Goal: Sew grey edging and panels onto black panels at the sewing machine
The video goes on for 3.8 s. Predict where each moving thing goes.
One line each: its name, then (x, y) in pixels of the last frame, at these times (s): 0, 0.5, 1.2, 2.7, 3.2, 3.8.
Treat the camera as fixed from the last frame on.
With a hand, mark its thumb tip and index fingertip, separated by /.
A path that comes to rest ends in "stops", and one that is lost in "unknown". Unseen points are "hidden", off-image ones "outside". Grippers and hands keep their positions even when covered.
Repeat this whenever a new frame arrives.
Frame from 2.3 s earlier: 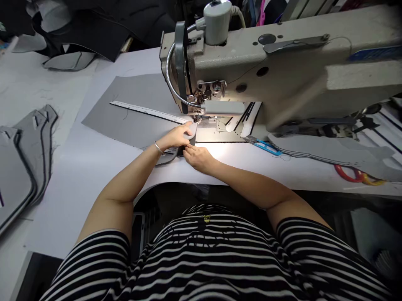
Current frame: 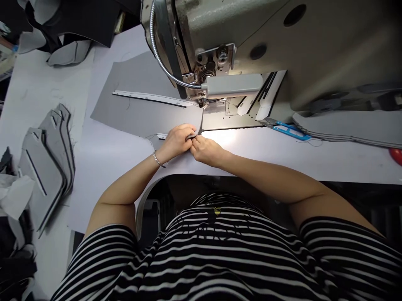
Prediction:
grey fabric panel with white strips: (148, 100) (145, 101) (140, 91) (140, 88) (136, 85) (133, 83)
left hand: (189, 140)/(194, 141) (193, 139)/(200, 141) (195, 118)/(202, 119) (196, 122)/(201, 124) (195, 111)/(198, 115) (193, 110)/(199, 111)
right hand: (194, 144)/(193, 146) (198, 145)/(196, 148) (198, 126)/(197, 128) (209, 119)/(209, 120) (209, 115)/(208, 113) unknown

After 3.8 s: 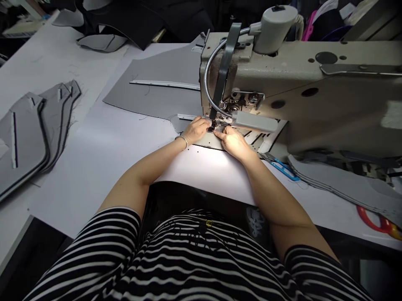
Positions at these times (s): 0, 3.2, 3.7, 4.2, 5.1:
large black panel with grey edging: hidden (169, 138) (169, 138) (169, 138) (159, 104)
curved grey fabric piece: hidden hidden hidden (37, 251) (171, 144)
left hand: (205, 126)/(209, 129) (93, 226)/(94, 223) (94, 213)/(94, 214) (4, 257)/(10, 256) (186, 125)/(185, 123)

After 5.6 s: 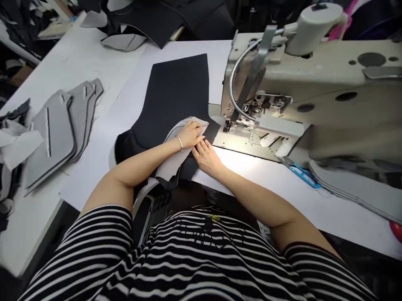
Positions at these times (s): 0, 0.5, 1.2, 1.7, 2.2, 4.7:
large black panel with grey edging: (173, 113) (173, 113) (171, 113) (171, 112) (173, 122) hidden
curved grey fabric piece: (179, 149) (184, 149) (187, 148) (187, 148) (199, 149) hidden
left hand: (202, 137)/(202, 132) (205, 137)/(215, 133) (207, 139)/(216, 135) (210, 139)/(217, 137) (220, 136)/(222, 139) unknown
right hand: (196, 155)/(192, 146) (196, 158)/(195, 155) stops

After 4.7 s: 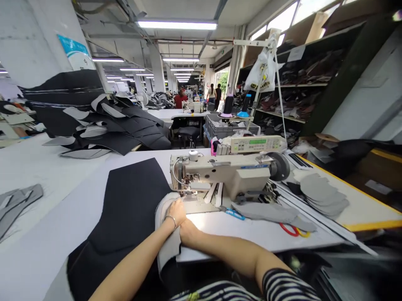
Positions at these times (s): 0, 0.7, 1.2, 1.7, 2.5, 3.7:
large black panel with grey edging: hidden (125, 210) (125, 210) (125, 210) (125, 210) (131, 198)
white strip with black edge: hidden hidden hidden hidden (192, 211) (173, 211)

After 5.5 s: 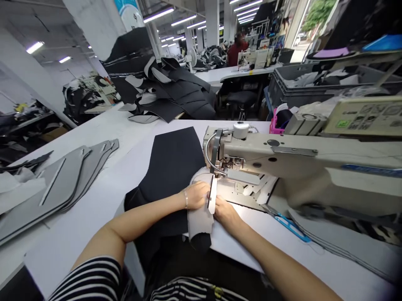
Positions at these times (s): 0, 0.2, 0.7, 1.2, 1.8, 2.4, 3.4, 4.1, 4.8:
large black panel with grey edging: (167, 180) (168, 180) (167, 179) (167, 183) (169, 170) (169, 169) (172, 164) (173, 161) (173, 160)
curved grey fabric piece: (200, 207) (200, 207) (208, 203) (205, 209) (192, 203) (192, 200) (194, 190) (195, 186) (196, 182)
white strip with black edge: (213, 195) (213, 195) (216, 193) (213, 194) (210, 194) (210, 193) (211, 185) stops
left hand: (204, 199)/(209, 196) (181, 216)/(191, 207) (198, 202)/(202, 195) (199, 205)/(196, 211) (207, 206)/(208, 206) (205, 209)/(206, 210) (208, 194)/(209, 195) (206, 191)/(207, 195) (210, 189)/(208, 194)
right hand: (210, 207)/(209, 212) (212, 207)/(208, 211) (214, 207)/(206, 208) (212, 207)/(210, 212) (206, 215)/(203, 216) (206, 215)/(202, 216) (208, 199)/(207, 202) (207, 201)/(204, 204) (209, 196)/(208, 202)

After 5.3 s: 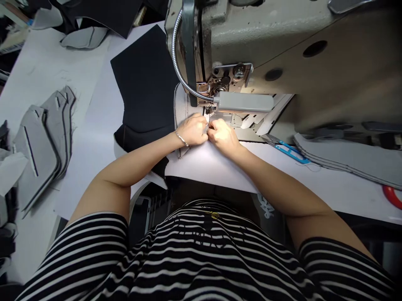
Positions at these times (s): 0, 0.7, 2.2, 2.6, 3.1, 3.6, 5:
large black panel with grey edging: (145, 97) (146, 97) (152, 84) (124, 116) (114, 177) (144, 155) (126, 179)
curved grey fabric piece: (188, 117) (188, 116) (182, 103) (175, 99) (168, 175) hidden hidden
white strip with black edge: (207, 114) (206, 115) (191, 95) hidden hidden hidden hidden
right hand: (208, 131)/(208, 136) (194, 149)/(193, 139) (193, 142)/(191, 133) (189, 138)/(180, 131) (181, 125)/(179, 116) (373, 178)/(373, 163) (147, 176)/(150, 170)

